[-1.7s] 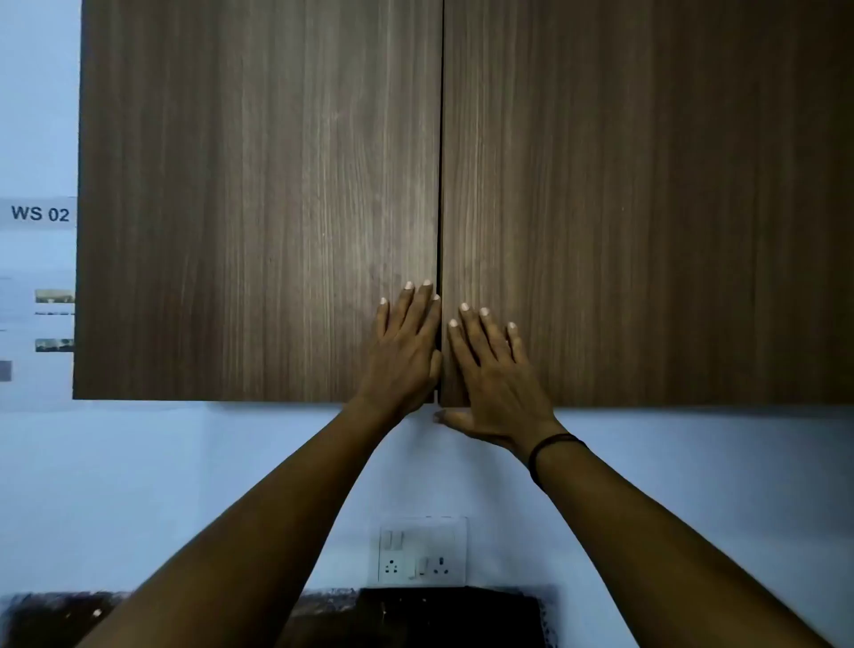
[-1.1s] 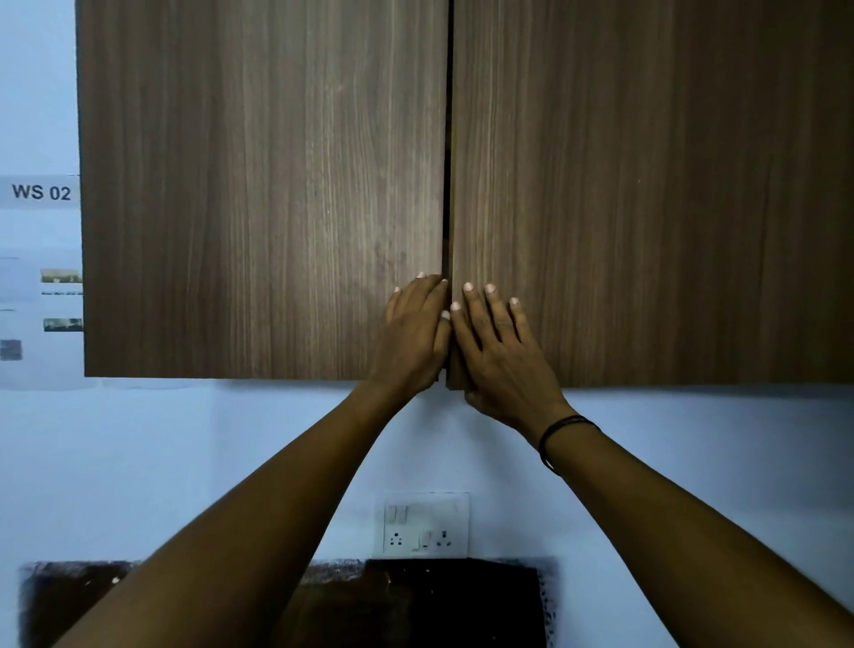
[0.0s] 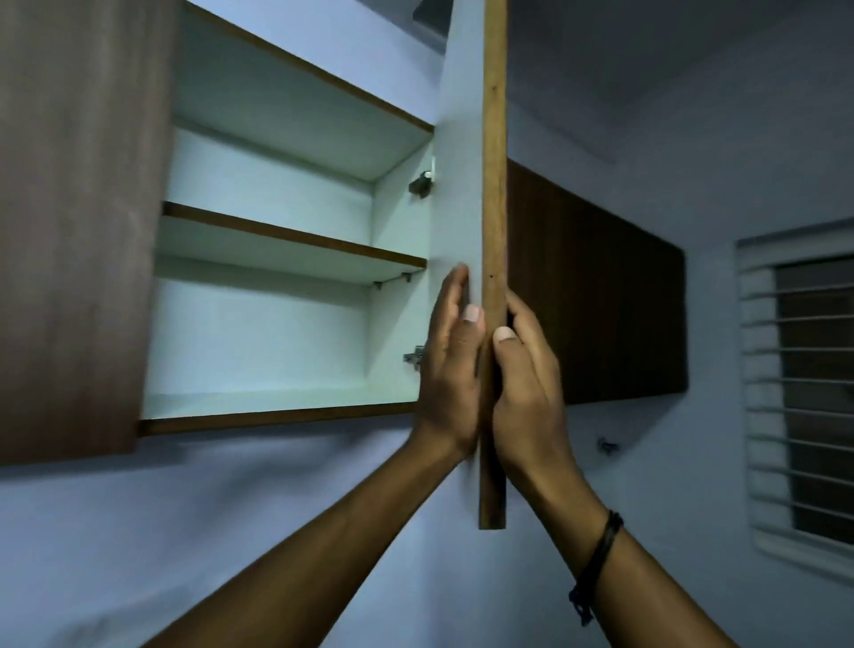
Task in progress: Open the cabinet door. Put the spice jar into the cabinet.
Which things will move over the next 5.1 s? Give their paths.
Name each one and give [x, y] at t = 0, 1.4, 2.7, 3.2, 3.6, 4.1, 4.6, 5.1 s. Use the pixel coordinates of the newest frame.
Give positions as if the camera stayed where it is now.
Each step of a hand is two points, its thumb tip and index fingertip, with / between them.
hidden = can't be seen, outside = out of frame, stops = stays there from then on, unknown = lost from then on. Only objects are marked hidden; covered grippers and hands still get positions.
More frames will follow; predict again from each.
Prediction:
wooden cabinet door, right-hinged: [480, 234] [571, 276] [571, 276] hidden hidden hidden hidden hidden
wooden cabinet door, left-hinged: [80, 227] [80, 227] outside hidden hidden hidden hidden hidden
left hand: [474, 311]/[465, 270] [394, 355]/[385, 301] [23, 327]/outside unknown
right hand: [500, 327]/[488, 279] [382, 345]/[393, 302] [6, 317]/outside unknown

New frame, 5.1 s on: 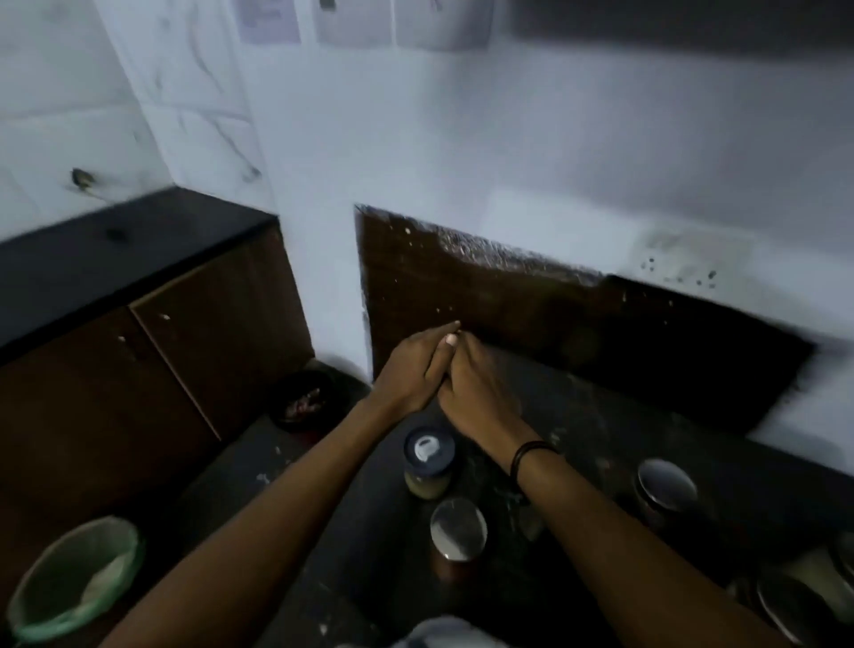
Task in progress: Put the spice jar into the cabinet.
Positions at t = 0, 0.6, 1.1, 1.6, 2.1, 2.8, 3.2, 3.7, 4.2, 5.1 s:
grey-lidded garam masala jar: [428, 462] [429, 449] [431, 417] [443, 431] [465, 301] outside outside outside outside outside
left hand: [450, 338]/[458, 325] [432, 436]/[439, 432] [404, 389]/[422, 394] [424, 405]/[436, 409] [445, 280]/[460, 286] outside outside outside outside [498, 245]/[519, 230]
right hand: [443, 367]/[449, 334] [416, 472]/[442, 430] [443, 416]/[471, 386] [485, 409]/[465, 402] [506, 296]/[500, 290] outside outside outside outside [507, 258]/[507, 233]

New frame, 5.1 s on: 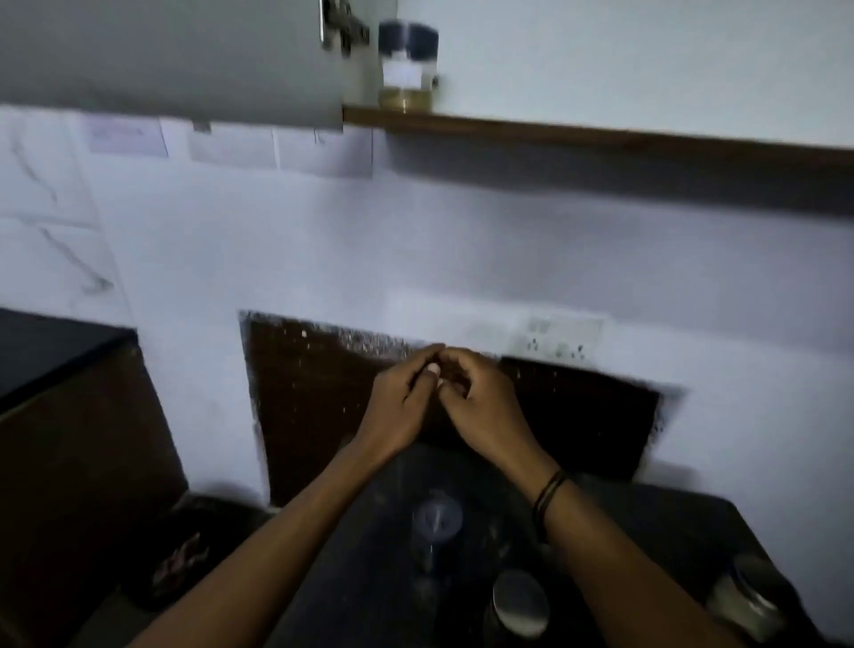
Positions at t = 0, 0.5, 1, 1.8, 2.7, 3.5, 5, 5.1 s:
steel-lidded red chilli powder jar: outside outside outside outside [495, 361] [536, 11] [477, 64] [477, 64]
left hand: [430, 368]/[445, 349] [426, 627]/[444, 610] [415, 638]/outside [421, 628]/[428, 619] [477, 334]/[469, 328] outside [483, 223]/[493, 217] [478, 277]/[488, 269]
right hand: [441, 379]/[435, 354] outside/[425, 617] outside/[451, 635] [483, 616]/[449, 615] [512, 349]/[495, 334] [561, 18]/outside [489, 240]/[479, 217] [482, 288]/[474, 269]

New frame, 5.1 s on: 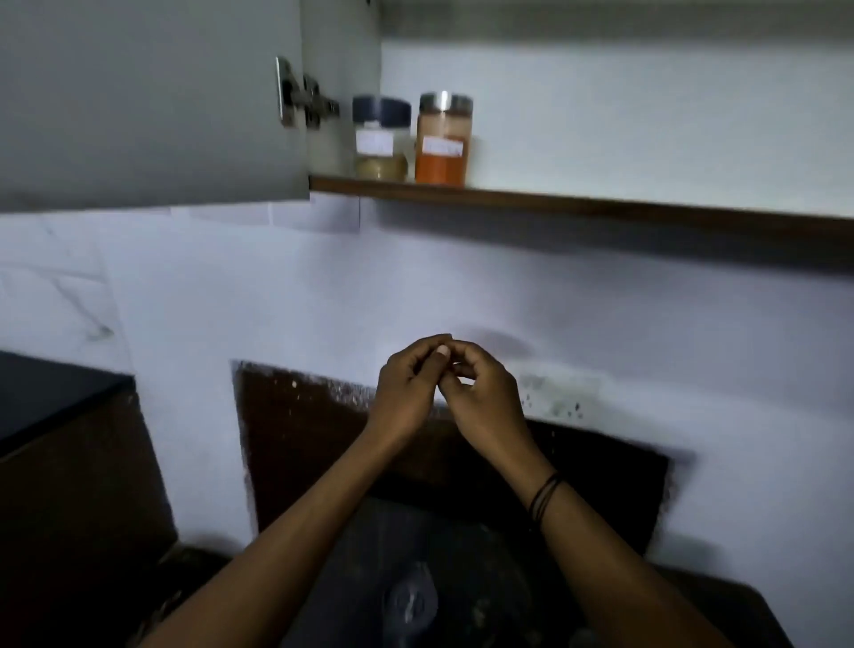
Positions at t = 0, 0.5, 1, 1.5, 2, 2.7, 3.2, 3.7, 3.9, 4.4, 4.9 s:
grey-lidded black pepper jar: [410, 605] [410, 605] [411, 621] [422, 574] [438, 563] [507, 199] [518, 125] [503, 151] stops
left hand: [439, 351]/[453, 341] [412, 595]/[425, 592] [405, 606]/[405, 584] [382, 561]/[391, 582] [408, 536]/[413, 538] [457, 168]/[482, 170] [476, 133]/[492, 109] [483, 159]/[490, 155] [481, 155]/[489, 160] [525, 314]/[538, 304] outside
right hand: [441, 365]/[435, 343] [412, 619]/[412, 590] outside/[417, 603] [420, 581]/[455, 533] [465, 540]/[467, 526] [535, 208]/[558, 182] [544, 151]/[536, 131] [523, 183]/[506, 168] [522, 177]/[516, 166] [533, 324]/[525, 307] outside

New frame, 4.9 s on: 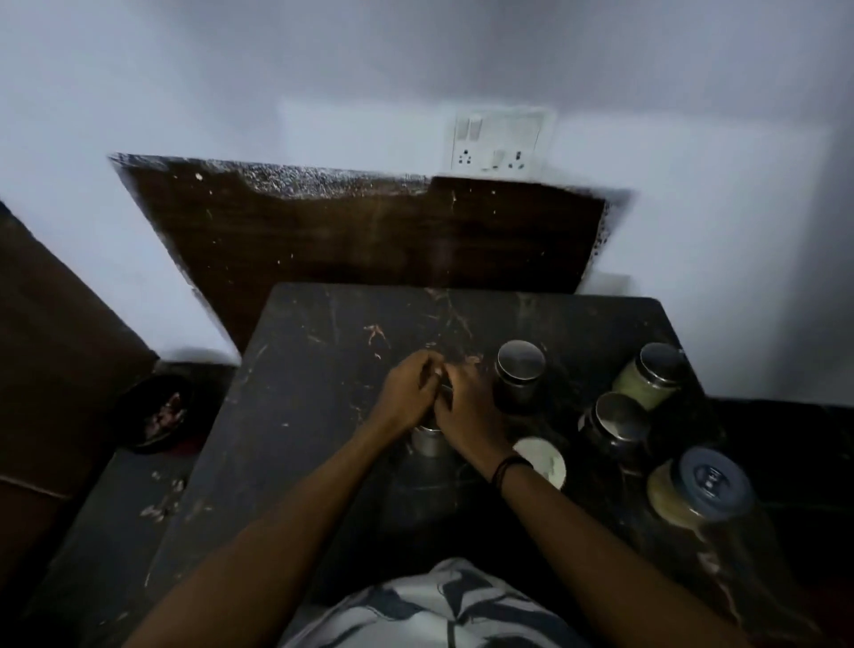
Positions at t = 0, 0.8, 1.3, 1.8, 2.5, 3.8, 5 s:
steel-lidded cinnamon jar: [431, 428] [451, 378] [448, 369] outside outside outside outside
steel-lidded jar of brown spice: [538, 466] [538, 466] [538, 466] [538, 466] [538, 466] [538, 466] [545, 451]
left hand: [436, 373]/[447, 370] [416, 358]/[427, 360] [419, 347]/[426, 349] outside outside [491, 61]/[522, 51] [513, 415]/[533, 433]
right hand: [439, 389]/[440, 370] [468, 356]/[465, 346] [469, 349]/[465, 345] outside outside [513, 70]/[494, 53] [521, 460]/[563, 414]

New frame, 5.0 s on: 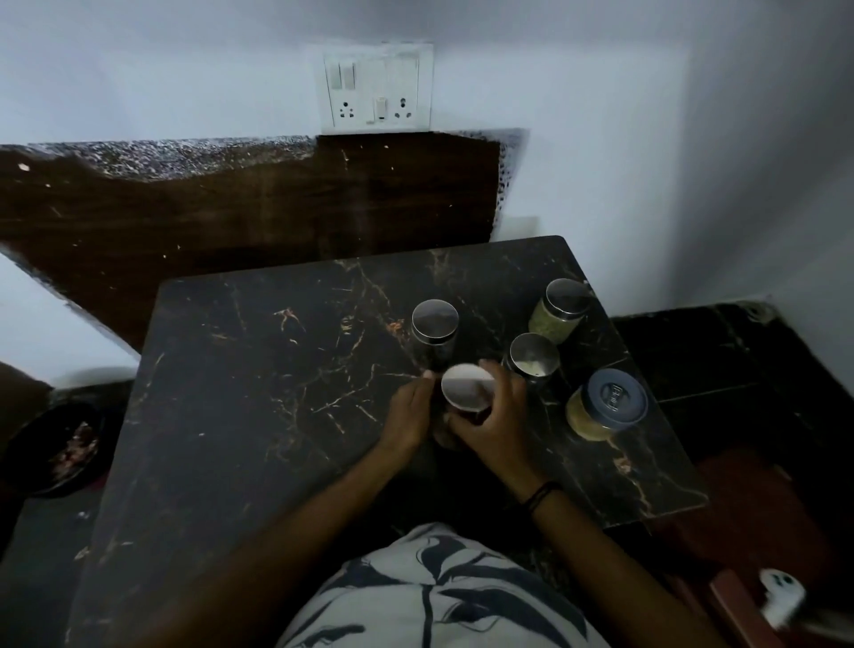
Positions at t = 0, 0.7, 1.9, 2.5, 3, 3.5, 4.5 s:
steel-lidded jar of brown spice: [463, 404] [443, 405] outside hidden outside outside hidden
left hand: [430, 375]/[453, 388] [423, 384]/[426, 380] outside unknown
right hand: [444, 417]/[478, 364] [471, 372]/[437, 375] outside outside outside outside [442, 343]/[447, 314]

